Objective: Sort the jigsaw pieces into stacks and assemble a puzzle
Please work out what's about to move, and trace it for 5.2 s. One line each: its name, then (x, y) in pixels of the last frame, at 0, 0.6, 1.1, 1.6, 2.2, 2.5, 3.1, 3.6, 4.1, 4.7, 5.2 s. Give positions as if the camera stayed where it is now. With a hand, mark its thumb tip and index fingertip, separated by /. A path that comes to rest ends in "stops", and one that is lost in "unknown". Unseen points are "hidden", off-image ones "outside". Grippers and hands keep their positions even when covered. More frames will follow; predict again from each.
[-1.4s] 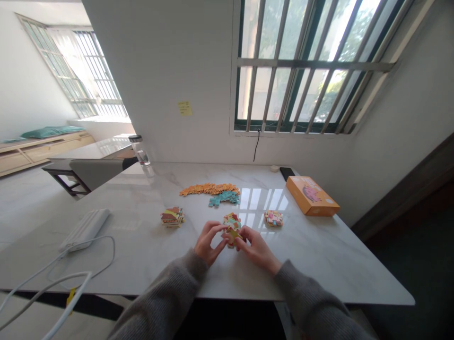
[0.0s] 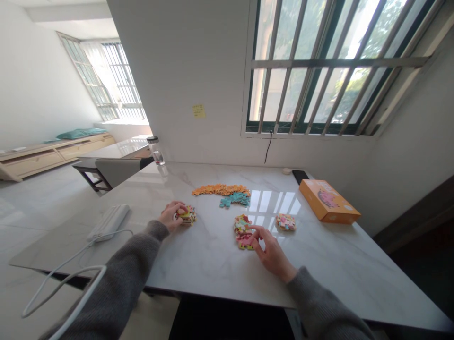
pink and red jigsaw piece: (246, 242) (245, 240) (245, 238) (244, 237) (246, 237) (244, 236) (203, 219) (185, 214) stops
left hand: (180, 218)/(185, 212) (234, 244)/(238, 232) (242, 248)/(246, 233) (239, 236)/(244, 235) (239, 236)/(246, 230) (248, 245)/(250, 235) (198, 226)/(205, 218) (177, 218)/(183, 211) (227, 236)/(233, 228) (244, 234)/(248, 228) (251, 243)/(252, 231)
right hand: (254, 239)/(248, 228) (250, 243)/(249, 234) (251, 243)/(251, 236) (247, 240)/(246, 239) (249, 242)/(253, 247) (249, 238)/(250, 245) (260, 233)/(251, 231) (259, 233)/(250, 232) (250, 247)/(251, 239) (253, 238)/(250, 225) unknown

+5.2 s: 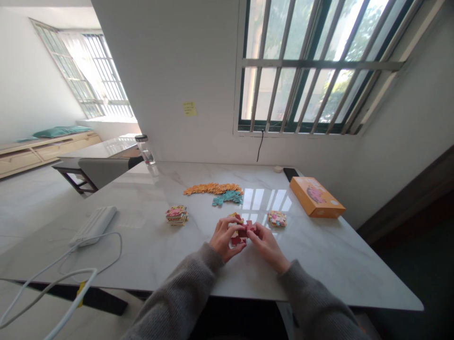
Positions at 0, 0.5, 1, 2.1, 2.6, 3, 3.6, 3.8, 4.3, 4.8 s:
brown and pink jigsaw piece: (241, 231) (238, 229) (178, 211) stops
dark red and pale pink jigsaw piece: hidden hidden (238, 240) (237, 239) (241, 235) (240, 233) (277, 217) stops
left hand: (243, 240)/(244, 228) (227, 237)/(235, 228) (173, 217)/(178, 211) (232, 237)/(236, 231) (236, 242)/(240, 229) (237, 240)/(238, 228) (231, 236)/(234, 234) (233, 241)/(236, 232) (235, 243)/(237, 230) (233, 239)/(241, 228)

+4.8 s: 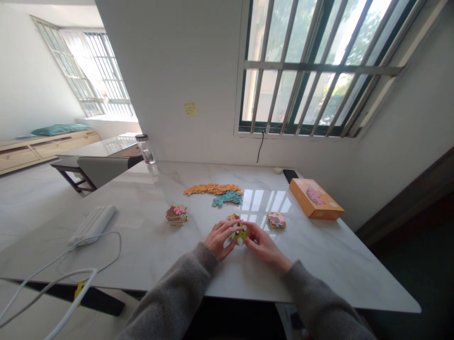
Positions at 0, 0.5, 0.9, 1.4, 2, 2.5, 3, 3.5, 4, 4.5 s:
lime green jigsaw piece: (240, 235) (240, 234) (240, 234) (276, 217) stops
mint green patterned jigsaw piece: hidden hidden hidden (239, 234) (238, 235) (240, 232) (238, 236) (237, 237) (178, 209) (178, 212)
left hand: (233, 240)/(241, 228) (238, 242)/(240, 228) (234, 242)/(239, 229) (230, 236)/(234, 226) (232, 241)/(234, 233) (237, 240)/(236, 230) (239, 244)/(240, 231) (230, 244)/(240, 232) (176, 214)/(181, 209) (170, 217)/(176, 212)
right hand: (243, 237)/(241, 223) (244, 236)/(248, 235) (247, 240)/(244, 231) (281, 221)/(279, 215) (246, 236)/(240, 228) (245, 232)/(240, 218) (242, 234)/(245, 229) (248, 229)/(249, 229) (247, 233)/(244, 229) (248, 236)/(243, 234)

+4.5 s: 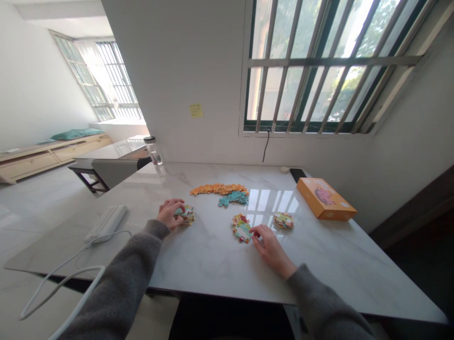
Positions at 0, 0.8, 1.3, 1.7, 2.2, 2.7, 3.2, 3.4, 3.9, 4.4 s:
mint green and white jigsaw piece: (244, 232) (246, 232) (247, 231) (252, 232) (247, 233) (186, 212) stops
left hand: (178, 217)/(183, 212) (240, 241)/(245, 229) (247, 244)/(244, 230) (245, 245)/(250, 237) (242, 240)/(245, 230) (185, 216)/(188, 209) (175, 216)/(179, 210) (180, 215)/(184, 208) (238, 240)/(242, 231) (241, 234)/(242, 227)
right hand: (255, 236)/(250, 235) (250, 238)/(252, 236) (250, 232)/(253, 236) (247, 237)/(246, 240) (251, 233)/(249, 241) (253, 234)/(248, 228) (255, 233)/(250, 230) (252, 236)/(251, 231) (249, 237)/(252, 233) (245, 240)/(249, 246)

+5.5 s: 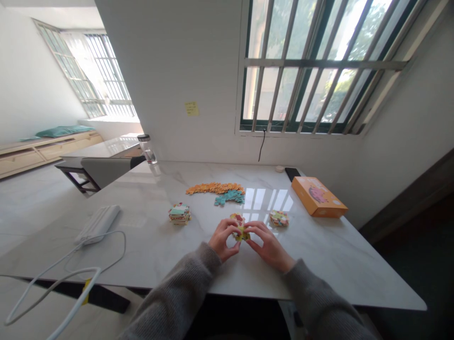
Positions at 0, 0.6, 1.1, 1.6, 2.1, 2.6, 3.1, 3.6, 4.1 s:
yellow-green patterned jigsaw piece: (242, 233) (244, 233) (280, 216) stops
plain mint green jigsaw piece: hidden hidden (242, 232) (242, 232) (242, 231) (244, 232) (241, 233) (217, 221) (181, 208)
left hand: (237, 242)/(242, 235) (240, 242)/(244, 235) (235, 236)/(239, 228) (233, 236)/(238, 230) (234, 239)/(238, 232) (236, 232)/(238, 227) (239, 241)/(243, 229) (209, 228)/(216, 218) (172, 214)/(177, 207)
right hand: (249, 241)/(243, 232) (250, 241)/(243, 230) (285, 220)/(281, 213) (263, 230)/(257, 224) (246, 237)/(243, 226) (243, 235)/(245, 236) (245, 231)/(248, 235) (249, 229)/(245, 228) (246, 235)/(243, 233)

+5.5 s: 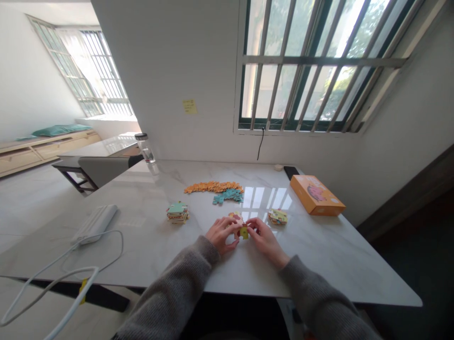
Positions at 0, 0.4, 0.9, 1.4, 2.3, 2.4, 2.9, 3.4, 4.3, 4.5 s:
lime and pink jigsaw piece: (243, 231) (243, 231) (281, 214) (280, 215) (280, 215) (280, 215) (280, 215) hidden hidden hidden
pale pink jigsaw piece: hidden hidden (236, 222) (236, 222) (237, 225) (237, 225) (238, 225) (281, 212) stops
left hand: (235, 239)/(243, 227) (235, 237)/(240, 228) (230, 230)/(235, 226) (223, 223)/(226, 222) (230, 230)/(235, 218) (231, 231)/(235, 220) (234, 229)/(234, 223) (231, 231)/(231, 221) (235, 230)/(236, 227) (234, 230)/(239, 228)
right hand: (247, 227)/(245, 225) (243, 238)/(239, 227) (280, 218)/(279, 212) (258, 224)/(254, 218) (242, 233)/(232, 221) (242, 233)/(232, 221) (241, 227)/(237, 220) (281, 213)/(279, 209) (243, 225)/(241, 213) (241, 225)/(242, 224)

